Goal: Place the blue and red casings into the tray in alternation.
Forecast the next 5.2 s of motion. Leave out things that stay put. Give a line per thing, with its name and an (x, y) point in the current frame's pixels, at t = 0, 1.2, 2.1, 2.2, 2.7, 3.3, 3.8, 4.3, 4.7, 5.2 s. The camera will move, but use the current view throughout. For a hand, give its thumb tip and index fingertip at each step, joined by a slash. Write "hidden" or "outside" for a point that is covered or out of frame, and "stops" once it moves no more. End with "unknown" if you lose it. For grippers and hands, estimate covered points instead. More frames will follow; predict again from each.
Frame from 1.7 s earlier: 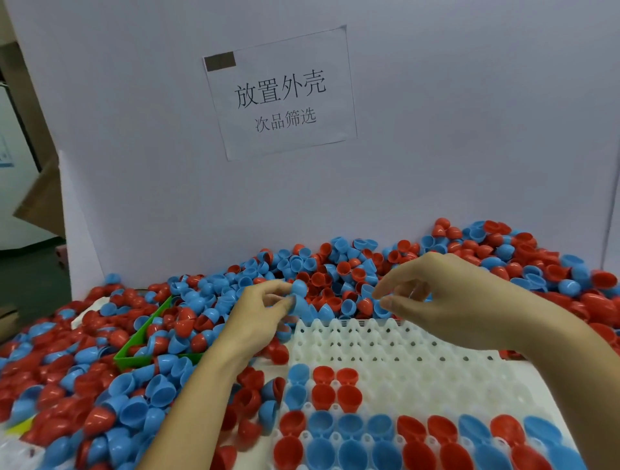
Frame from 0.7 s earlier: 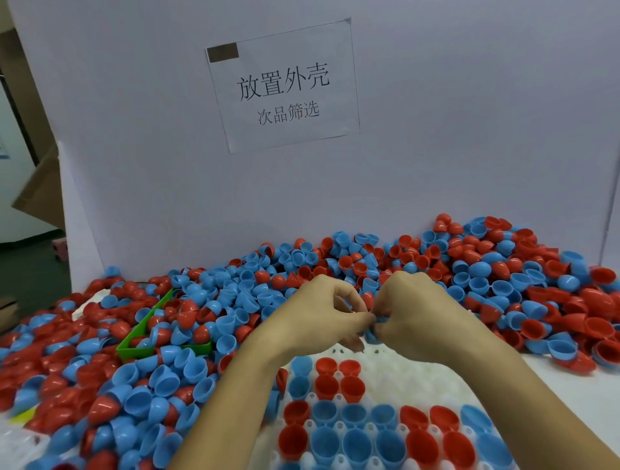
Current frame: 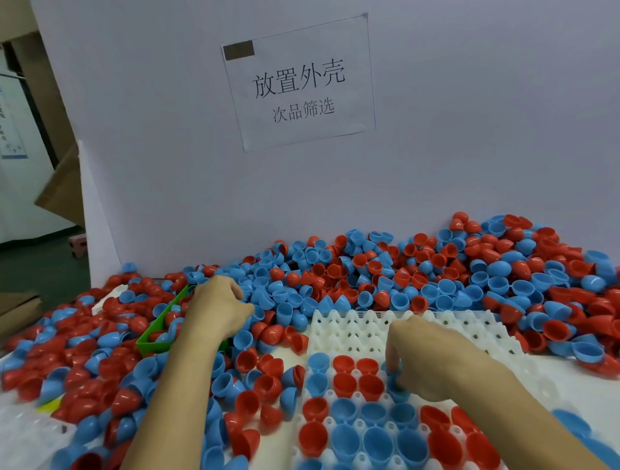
blue hinged casing: hidden (396, 285) (400, 304) (402, 304) (424, 384) stops
blue hinged casing: hidden hidden hidden hidden hidden hidden hidden (297, 300) (370, 307) (456, 367)
left hand: (249, 303)/(242, 296) (410, 307)/(394, 268) (384, 282)/(395, 271) (384, 280)/(395, 270) (398, 363)/(399, 357) (404, 355)/(402, 346) (253, 346)/(239, 334) (294, 293)/(299, 290) (367, 284)/(364, 283) (368, 266)/(371, 270)
right hand: (395, 377)/(386, 362) (387, 279)/(390, 283) (394, 294)/(380, 290) (395, 294)/(383, 291) (418, 376)/(411, 370) (417, 369)/(403, 351) (403, 337)/(390, 318) (386, 320)/(371, 308) (364, 302)/(358, 294) (444, 360)/(443, 355)

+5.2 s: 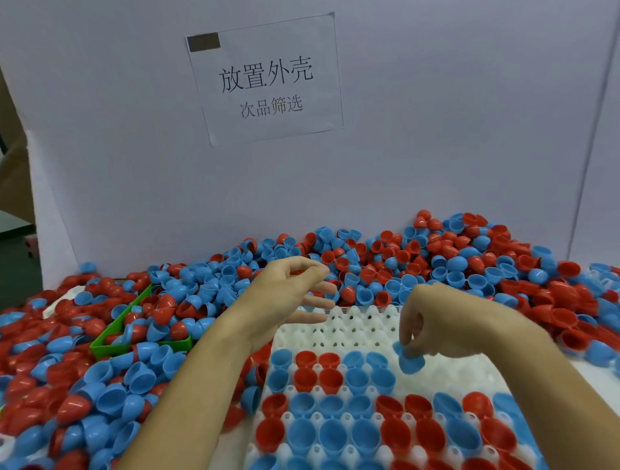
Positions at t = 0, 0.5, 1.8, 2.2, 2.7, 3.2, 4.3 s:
blue hinged casing: (409, 358) (408, 374) stops
bunch of blue and red casings: hidden hidden hidden hidden (332, 255) (294, 255) (292, 260)
left hand: (328, 262)/(332, 266) (317, 264)/(323, 266) (373, 287)/(350, 257) (352, 269)/(348, 256) (326, 250)/(333, 242) (294, 241)/(292, 231) (287, 246)/(278, 235)
right hand: (400, 351)/(399, 346) (410, 375)/(397, 360) (415, 276)/(402, 261) (418, 277)/(405, 265) (414, 282)/(401, 268) (401, 282)/(388, 270) (302, 300)/(314, 271)

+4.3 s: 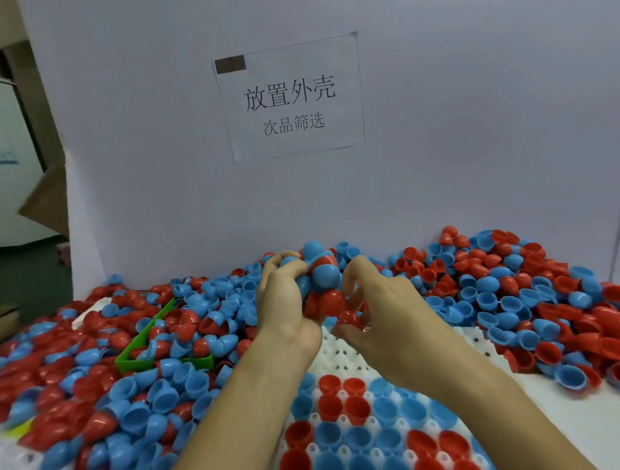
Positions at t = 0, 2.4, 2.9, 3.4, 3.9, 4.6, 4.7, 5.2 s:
red hinged casing: hidden (389, 263) (406, 272) (464, 385) (471, 407) (475, 413) stops
left hand: (312, 266)/(304, 256) (302, 268)/(297, 258) stops
right hand: (328, 324)/(341, 294) (380, 276)/(373, 250) (411, 277)/(389, 267) (457, 381)/(448, 383) (466, 400)/(456, 396) (436, 372)/(427, 369) (410, 380)/(401, 371) (406, 394)/(390, 379)

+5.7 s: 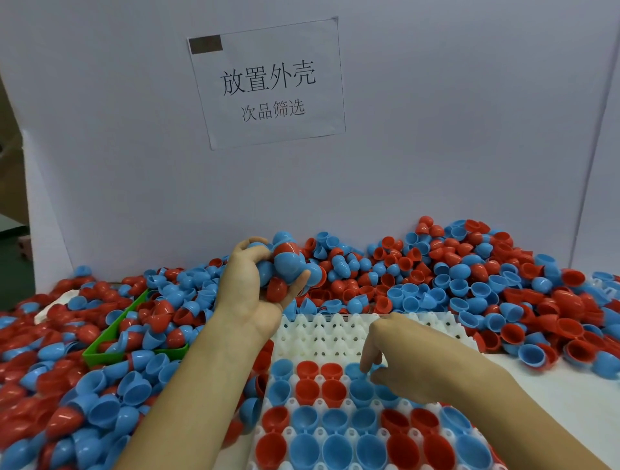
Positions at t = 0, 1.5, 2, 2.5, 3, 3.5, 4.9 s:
bunch of blue and red casings: (285, 266) (286, 267) (314, 271) (322, 270) (317, 270) (297, 265) (299, 268)
red hinged casing: hidden hidden hidden (371, 279) (386, 273) (426, 306) (466, 385)
left hand: (278, 250)/(273, 241) (279, 252)/(273, 244) (304, 258)/(302, 245) (316, 258)/(314, 243) (311, 263)/(306, 246) (298, 255)/(290, 239) (293, 253)/(291, 237)
right hand: (371, 370)/(355, 361) (379, 369)/(364, 367) (361, 293)/(350, 291) (359, 289)/(357, 278) (380, 270)/(373, 274) (411, 281)/(407, 279) (462, 379)/(448, 371)

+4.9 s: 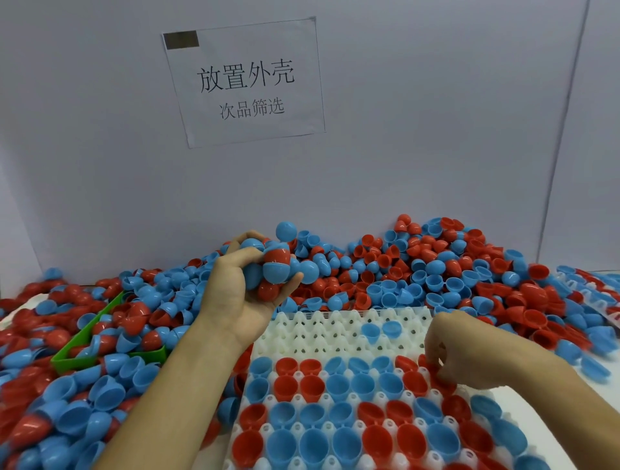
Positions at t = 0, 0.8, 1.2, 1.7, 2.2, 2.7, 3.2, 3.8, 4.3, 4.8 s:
bunch of blue and red casings: (276, 266) (298, 269) (300, 273) (277, 277) stops
blue hinged casing: hidden (329, 278) (340, 280) (347, 263) (359, 285) (369, 279) (362, 276) (355, 291) (391, 257) (393, 266)
left hand: (270, 251)/(267, 236) (294, 258)/(292, 244) (300, 263)/(298, 243) (281, 264)/(275, 244) (284, 268)/(278, 249) stops
right hand: (436, 371)/(423, 364) (325, 284)/(317, 260) (332, 285)/(322, 265) (351, 271)/(320, 248) (337, 287)/(339, 267) (342, 272)/(354, 268) (366, 262)/(354, 248) (366, 282)/(364, 294) (392, 266)/(394, 253) (395, 273)/(396, 250)

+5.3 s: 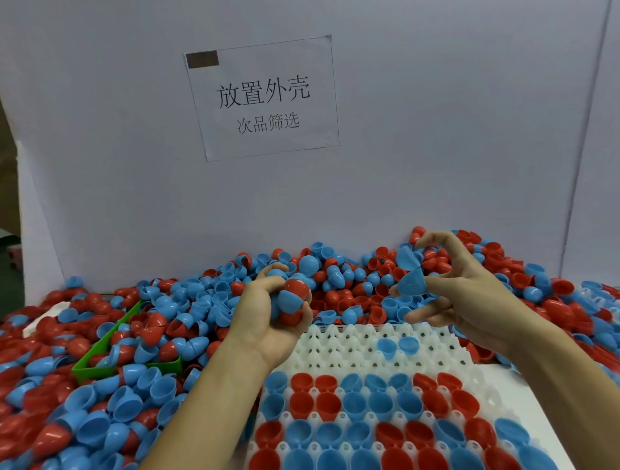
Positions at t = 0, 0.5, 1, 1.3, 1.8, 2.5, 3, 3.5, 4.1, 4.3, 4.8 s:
bunch of blue and red casings: (292, 295) (293, 296) (314, 307) (316, 308) (319, 311) (317, 311) (307, 305) (299, 297) (301, 301) stops
blue hinged casing: (410, 272) (408, 273) (346, 294) (339, 302) (351, 328) (492, 374) (485, 394) hidden hidden hidden hidden
blue casing: hidden hidden hidden hidden hidden (349, 377) (349, 377) (349, 377) (348, 378) (349, 378) (350, 358)
left hand: (295, 282)/(291, 264) (296, 283)/(292, 265) (319, 295)/(316, 276) (320, 296)/(318, 276) (325, 303)/(323, 281) (321, 300)/(321, 279) (313, 296)/(311, 274) (305, 287)/(300, 265) (305, 289)/(304, 269) stops
right hand: (416, 288)/(406, 251) (415, 278)/(418, 273) (358, 292)/(353, 279) (348, 299)/(334, 291) (346, 325)/(342, 318) (479, 372)/(481, 370) (477, 395)/(455, 383) (346, 379)/(331, 371) (348, 358)/(336, 355) (344, 361)/(338, 355) (337, 352)/(330, 340)

